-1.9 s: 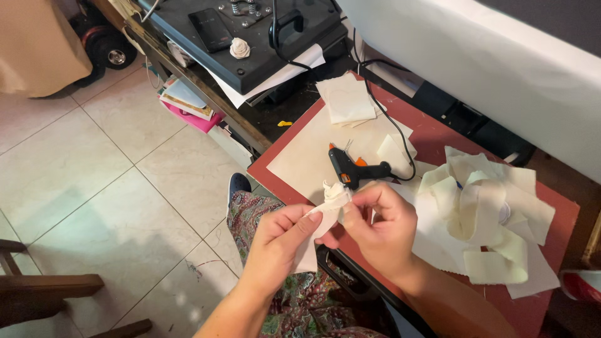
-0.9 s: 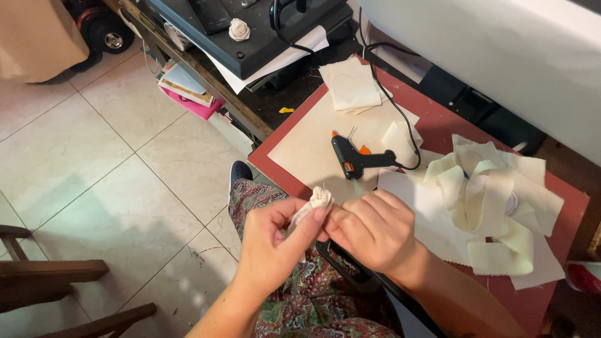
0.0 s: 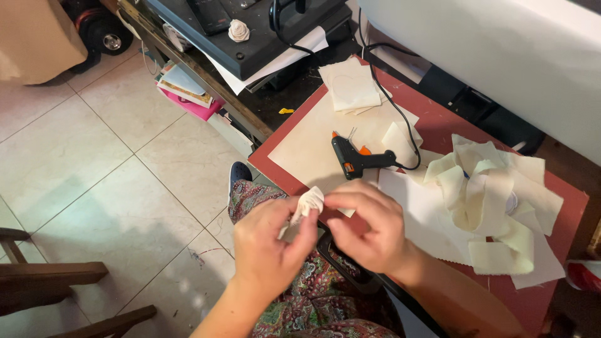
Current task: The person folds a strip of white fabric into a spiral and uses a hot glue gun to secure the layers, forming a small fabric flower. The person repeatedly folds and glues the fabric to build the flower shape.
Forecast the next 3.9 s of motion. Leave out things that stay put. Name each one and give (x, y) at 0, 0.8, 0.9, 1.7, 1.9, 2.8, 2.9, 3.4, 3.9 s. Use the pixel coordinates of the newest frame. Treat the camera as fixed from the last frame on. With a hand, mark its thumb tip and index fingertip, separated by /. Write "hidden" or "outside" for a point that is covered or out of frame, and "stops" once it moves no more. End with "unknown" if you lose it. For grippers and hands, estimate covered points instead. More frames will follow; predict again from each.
white fabric strip rolled into a flower: (310, 203) (318, 218) (318, 220) (315, 223) (312, 221) (316, 221) (316, 222) (327, 243) (335, 223)
left hand: (312, 210)/(309, 205) (314, 221)/(307, 220) (311, 222)/(306, 222) (322, 240)/(308, 231) (306, 226)/(299, 232) (311, 220)/(313, 243) (312, 221)/(311, 242) (326, 240)/(319, 260) (315, 242)/(314, 218)
right hand: (331, 213)/(324, 203) (326, 219)/(334, 223) (326, 220)/(331, 225) (326, 224)/(333, 225) (323, 229)/(329, 231) (326, 220)/(331, 220) (328, 221)/(332, 211) (332, 252)/(309, 227) (338, 231)/(329, 207)

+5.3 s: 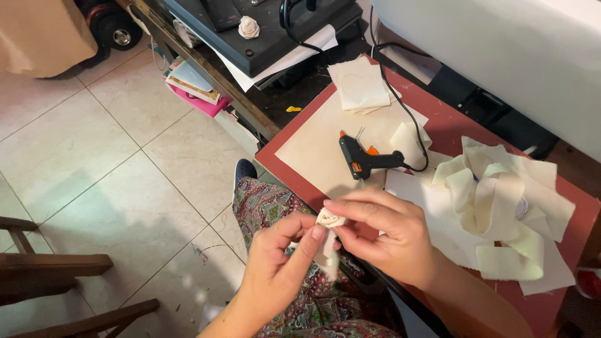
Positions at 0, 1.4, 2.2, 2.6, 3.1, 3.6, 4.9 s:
white fabric strip rolled into a flower: (330, 221) (317, 220) (299, 214) (297, 209) (298, 207) (296, 206) (293, 210)
black and orange hot glue gun: (361, 158) (361, 158) (359, 159) (395, 181) (374, 227) (367, 231) (360, 153)
left hand: (322, 231)/(331, 239) (321, 227)/(327, 216) (291, 207)/(308, 215) (291, 205)/(309, 212) (297, 210)/(315, 206) (294, 209)/(313, 208) (285, 205)/(302, 214)
right hand: (336, 222)/(327, 204) (340, 220)/(341, 201) (392, 169)/(367, 148) (378, 195)/(380, 171) (357, 238)/(365, 217) (365, 223)/(366, 217) (382, 167)/(367, 143)

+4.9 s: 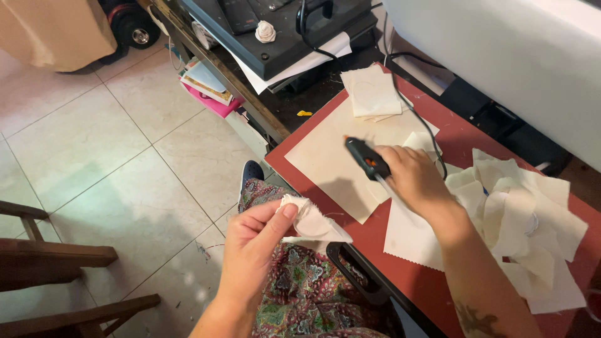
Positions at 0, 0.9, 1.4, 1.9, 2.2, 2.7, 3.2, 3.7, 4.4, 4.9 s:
white fabric strip rolled into a flower: (301, 212) (343, 275) (344, 276) (353, 263) (367, 245) (389, 226) (369, 221) (371, 217) (350, 213) (346, 209)
left hand: (293, 207)/(310, 217) (349, 270)/(324, 278) (352, 273)/(320, 273) (352, 263)/(349, 270) (331, 255)/(348, 246) (317, 253)/(332, 252) (359, 264)/(329, 216) (331, 239)/(336, 218) (314, 208)/(335, 224) (330, 218)/(340, 235)
right hand: (391, 175)/(377, 151) (353, 277)/(337, 248) (355, 268)/(338, 253) (355, 263)/(351, 244) (373, 244)/(372, 226) (393, 229)/(401, 208) (370, 224)/(376, 205) (372, 225)/(384, 200) (358, 213)/(362, 200) (352, 213)/(358, 197)

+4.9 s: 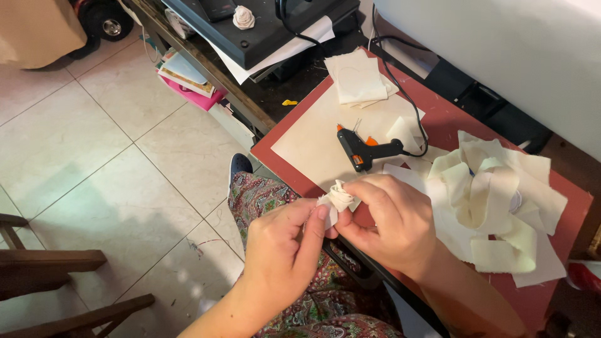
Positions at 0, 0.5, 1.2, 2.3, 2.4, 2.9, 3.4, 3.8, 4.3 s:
white fabric strip rolled into a flower: (337, 199) (330, 200) (329, 208) (336, 212) (339, 212) (364, 219) (368, 224) (365, 225) (349, 222)
left hand: (322, 209)/(332, 226) (330, 213)/(319, 216) (328, 220)/(319, 234) (308, 222)/(322, 204) (302, 215)/(312, 193) (285, 212)/(303, 195) (355, 256)/(340, 176) (322, 229)/(336, 207) (325, 232)/(338, 247)
right hand: (343, 202)/(349, 186) (349, 202)/(341, 188) (347, 207)/(332, 194) (345, 217)/(343, 210) (349, 215)/(346, 211) (370, 224)/(373, 217) (380, 239)/(382, 217) (374, 234)/(377, 215) (360, 223)/(353, 217)

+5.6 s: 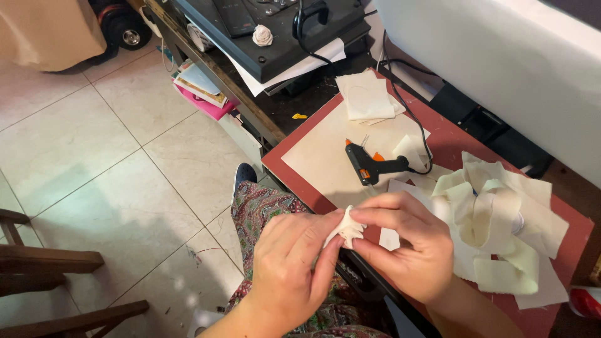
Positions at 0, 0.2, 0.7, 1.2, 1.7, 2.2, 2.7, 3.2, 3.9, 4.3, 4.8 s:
white fabric strip rolled into a flower: (348, 228) (342, 227) (349, 236) (336, 223) (334, 222) (337, 226) (335, 227) (327, 223) (326, 231) (323, 222) (332, 227)
left hand: (338, 235)/(342, 214) (336, 235)/(336, 216) (346, 245)/(342, 231) (340, 241)/(333, 218) (335, 238)/(327, 219) (343, 242)/(334, 221) (329, 233)/(329, 221) (319, 227)/(318, 217) (324, 237)/(322, 227) (322, 229)/(319, 219) (320, 234)/(327, 217)
right hand: (351, 232)/(356, 213) (348, 238)/(349, 213) (355, 242)/(360, 231) (346, 234)/(349, 226) (350, 232)/(353, 227) (351, 224)/(351, 226) (348, 230)/(346, 231) (348, 227)/(341, 222) (341, 235)/(334, 215) (336, 235)/(343, 218) (336, 228)/(328, 210)

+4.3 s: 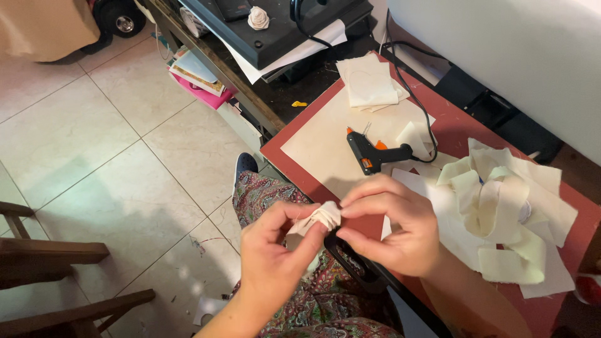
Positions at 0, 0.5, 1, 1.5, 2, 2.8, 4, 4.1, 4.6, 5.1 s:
white fabric strip rolled into a flower: (324, 217) (333, 222) (334, 221) (333, 218) (337, 233) (348, 223) (342, 223) (342, 223) (341, 220) (338, 219)
left hand: (323, 224)/(319, 214) (321, 230)/(328, 212) (309, 216)/(319, 225) (324, 220)/(323, 236) (325, 234)/(332, 237) (329, 226)/(340, 199) (325, 223)/(324, 251) (328, 222)/(326, 250) (333, 232)/(329, 218) (342, 231)/(326, 215)
right hand: (338, 230)/(344, 213) (337, 222)/(329, 205) (346, 219)/(340, 208) (341, 218)/(339, 196) (346, 232)/(336, 221) (354, 224)/(349, 214) (346, 229)/(343, 210) (344, 230)/(341, 210) (344, 227)/(343, 209) (339, 222)/(338, 208)

